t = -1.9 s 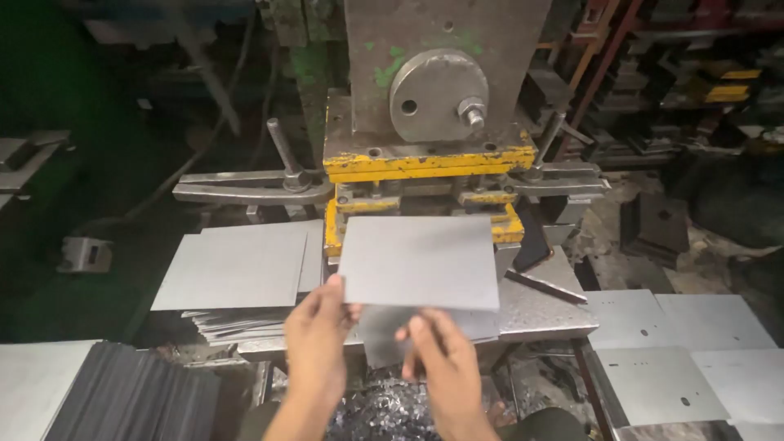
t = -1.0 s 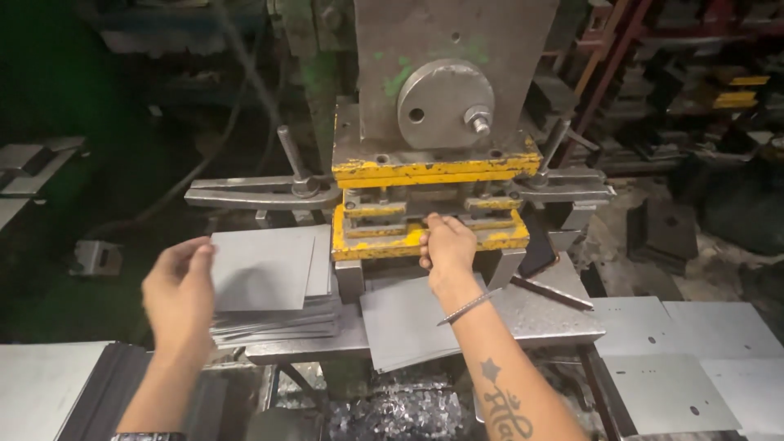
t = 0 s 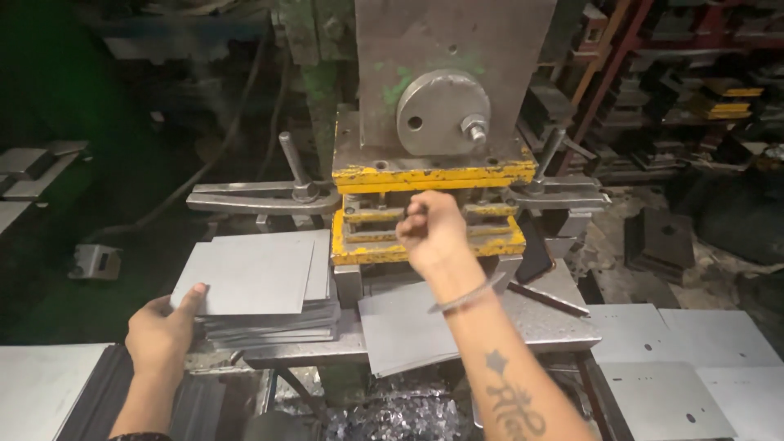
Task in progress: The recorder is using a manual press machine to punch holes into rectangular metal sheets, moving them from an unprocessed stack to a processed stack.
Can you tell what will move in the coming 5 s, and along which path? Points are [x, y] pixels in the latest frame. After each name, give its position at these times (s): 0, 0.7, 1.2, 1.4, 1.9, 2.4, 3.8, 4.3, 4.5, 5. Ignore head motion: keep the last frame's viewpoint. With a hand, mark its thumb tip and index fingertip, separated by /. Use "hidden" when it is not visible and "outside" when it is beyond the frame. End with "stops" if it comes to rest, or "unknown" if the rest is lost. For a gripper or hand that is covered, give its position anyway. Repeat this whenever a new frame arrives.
grey rectangular metal sheet: [429, 220] [436, 310] [414, 327] [414, 327] [414, 327] [414, 327] hidden hidden hidden hidden
grey rectangular metal sheet: [244, 277] [214, 268] [421, 263] [418, 234] [418, 227] [425, 224] [429, 330] stops
grey rectangular metal sheet: hidden [257, 270] [257, 270] [257, 270] [257, 270] [260, 268] [434, 262] [422, 221] stops
left hand: [203, 288]/[168, 302] [114, 286]/[139, 292] [353, 287]/[368, 287] [344, 276]/[357, 273] [221, 259]/[221, 254] [196, 288]/[195, 295] [356, 295]/[368, 292] [285, 278]/[298, 279] [234, 264]/[240, 261] [204, 289]/[194, 298]
right hand: [419, 197]/[425, 202] [446, 348]/[440, 363] [427, 306]/[416, 308] [421, 248]/[415, 253] [425, 222]/[420, 229] [427, 223]/[420, 230] [435, 305]/[424, 317] [418, 219]/[416, 222] [423, 219]/[424, 229] [425, 221]/[418, 231]

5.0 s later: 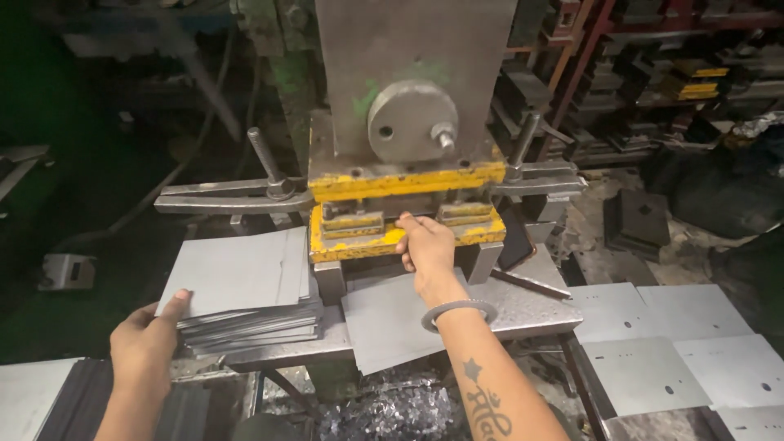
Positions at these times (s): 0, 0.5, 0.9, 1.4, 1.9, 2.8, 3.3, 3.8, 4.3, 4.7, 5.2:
grey rectangular metal sheet: [403, 219] [400, 216] [423, 292] [398, 324] [398, 324] [398, 324] hidden hidden hidden hidden hidden
grey rectangular metal sheet: [235, 273] [232, 272] [189, 276] [407, 255] [408, 220] [401, 217] [401, 321] stops
grey rectangular metal sheet: hidden hidden [235, 271] [235, 271] [235, 271] [226, 277] [329, 281] [402, 220] [406, 221] stops
left hand: [181, 296]/[172, 306] [181, 295]/[166, 309] [88, 304]/[106, 310] [336, 289]/[349, 287] [287, 274]/[299, 269] [147, 312]/[160, 316] [227, 315]/[247, 318] [319, 261]/[335, 259] [198, 264]/[202, 257] [176, 300]/[174, 305] [165, 302]/[170, 305]
right hand: [405, 217]/[399, 227] [405, 210]/[410, 218] [432, 338]/[429, 344] [404, 307]/[397, 303] [406, 215]/[408, 219] [406, 213]/[409, 217] [435, 344]/[427, 355] [405, 225]/[402, 230] [411, 215]/[410, 219] [414, 212]/[409, 221] [420, 213]/[422, 217]

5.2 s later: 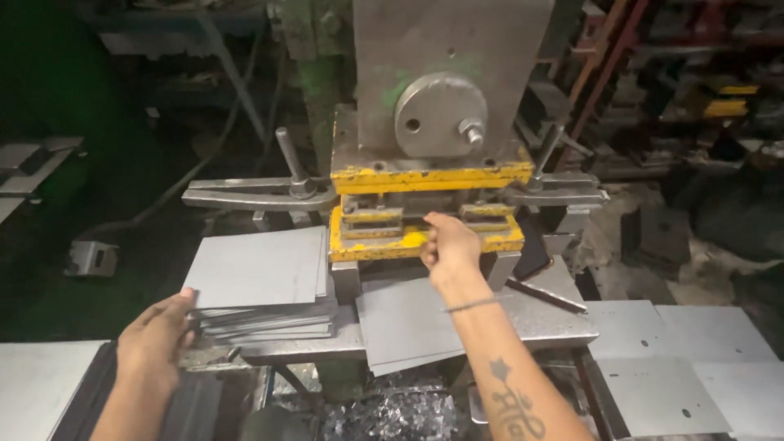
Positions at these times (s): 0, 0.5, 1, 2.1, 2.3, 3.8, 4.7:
grey rectangular metal sheet: [421, 222] [414, 326] [414, 326] [414, 326] [414, 326] hidden hidden
grey rectangular metal sheet: [255, 268] [372, 291] [429, 224] [421, 225] [418, 221] [413, 325] [413, 325]
grey rectangular metal sheet: hidden [250, 267] [250, 267] [251, 271] [224, 280] [421, 222] [418, 223]
grey rectangular metal sheet: hidden hidden hidden hidden [274, 270] [274, 270] [235, 283]
left hand: [183, 295]/[187, 297] [279, 312]/[296, 313] [342, 267]/[356, 266] [175, 305]/[183, 305] [143, 311]/[149, 310] [205, 275]/[203, 265] [159, 313]/[169, 319]
right hand: [434, 216]/[435, 220] [455, 351]/[446, 365] [414, 229]/[414, 230] [425, 222]/[421, 227] [429, 215]/[431, 219] [425, 219]/[423, 223] [427, 217]/[433, 222]

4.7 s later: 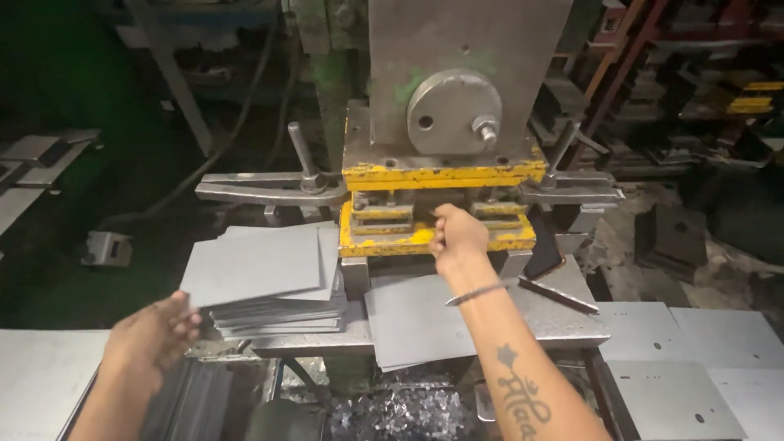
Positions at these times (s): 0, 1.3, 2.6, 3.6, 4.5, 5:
grey rectangular metal sheet: [431, 216] [422, 330] [422, 330] hidden hidden hidden
grey rectangular metal sheet: [251, 267] [433, 223] [450, 262] [431, 310] stops
grey rectangular metal sheet: hidden [276, 262] [276, 262] [276, 256] [248, 280] [272, 261]
left hand: [175, 296]/[183, 301] [263, 253]/[276, 248] [181, 286]/[173, 306] [210, 274]/[208, 285] [173, 301]/[191, 333] [178, 299]/[195, 307]
right hand: [439, 211]/[445, 216] [434, 216]/[432, 218] [461, 306]/[460, 316] [442, 370]/[429, 380] [436, 389]/[424, 400] [427, 359]/[411, 360]

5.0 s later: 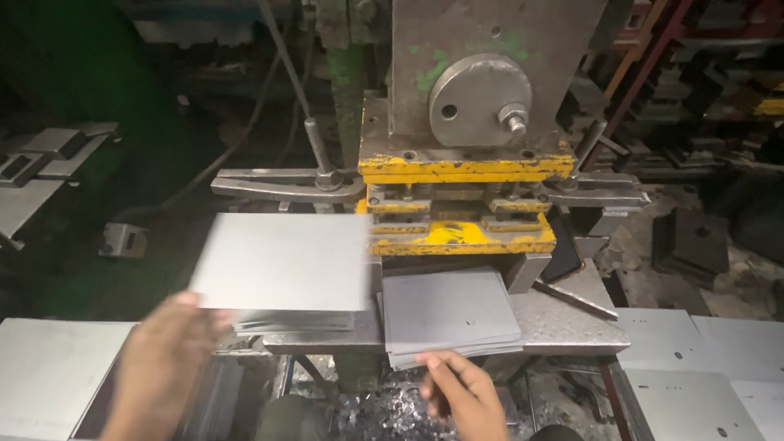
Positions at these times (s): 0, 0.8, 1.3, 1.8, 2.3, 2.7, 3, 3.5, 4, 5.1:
grey rectangular metal sheet: [283, 261] [446, 223] [447, 220] [449, 220] [446, 218] [455, 219] [461, 319] [440, 325] stops
grey rectangular metal sheet: hidden [287, 270] [287, 270] [287, 270] [281, 263] [266, 271] [255, 272] [472, 257] [447, 220] [444, 221]
left hand: [189, 297]/[206, 306] [343, 265]/[320, 244] [343, 310]/[314, 245] [288, 268]/[242, 231] [202, 287]/[211, 292] [192, 308]/[197, 306] [172, 317]/[186, 314] [400, 281]/[407, 276] [292, 238]/[302, 235] [213, 267]/[210, 283]
right hand: [437, 362]/[420, 363] [444, 218]/[443, 221] [454, 214]/[448, 223] [454, 213]/[447, 223] [453, 212]/[446, 219] [459, 228]/[458, 235] [473, 353]/[471, 365] [466, 295]/[453, 295] [443, 213]/[441, 215] [455, 219]/[449, 223]

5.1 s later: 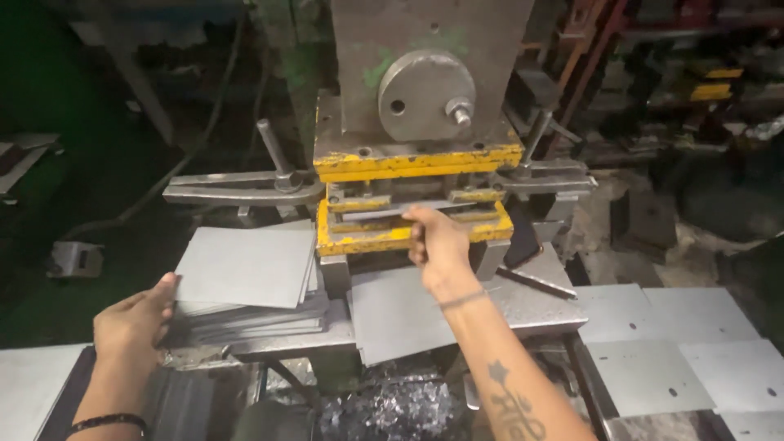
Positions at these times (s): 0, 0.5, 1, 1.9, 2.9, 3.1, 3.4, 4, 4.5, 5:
grey rectangular metal sheet: [404, 213] [413, 300] [406, 302] [406, 302] [406, 302] [406, 302] [406, 302] [406, 302] [406, 302] hidden
grey rectangular metal sheet: [245, 266] [231, 260] [237, 262] [400, 272] [416, 194] [413, 193] [414, 191] [414, 191] [422, 223] [422, 292]
left hand: [172, 275]/[171, 292] [168, 291]/[165, 311] [164, 295]/[164, 310] [307, 293]/[324, 290] [304, 289]/[281, 229] [303, 284]/[281, 227] [306, 282]/[282, 223] [307, 285]/[281, 225] [267, 295]/[269, 244] [280, 273]/[256, 258]
right hand: [417, 210]/[411, 215] [425, 331]/[423, 343] [431, 363]/[423, 381] [394, 331]/[382, 328] [419, 185]/[415, 191] [417, 185]/[412, 194] [420, 184]/[417, 195] [421, 186]/[426, 193] [443, 250]/[445, 258] [442, 324]/[437, 351]

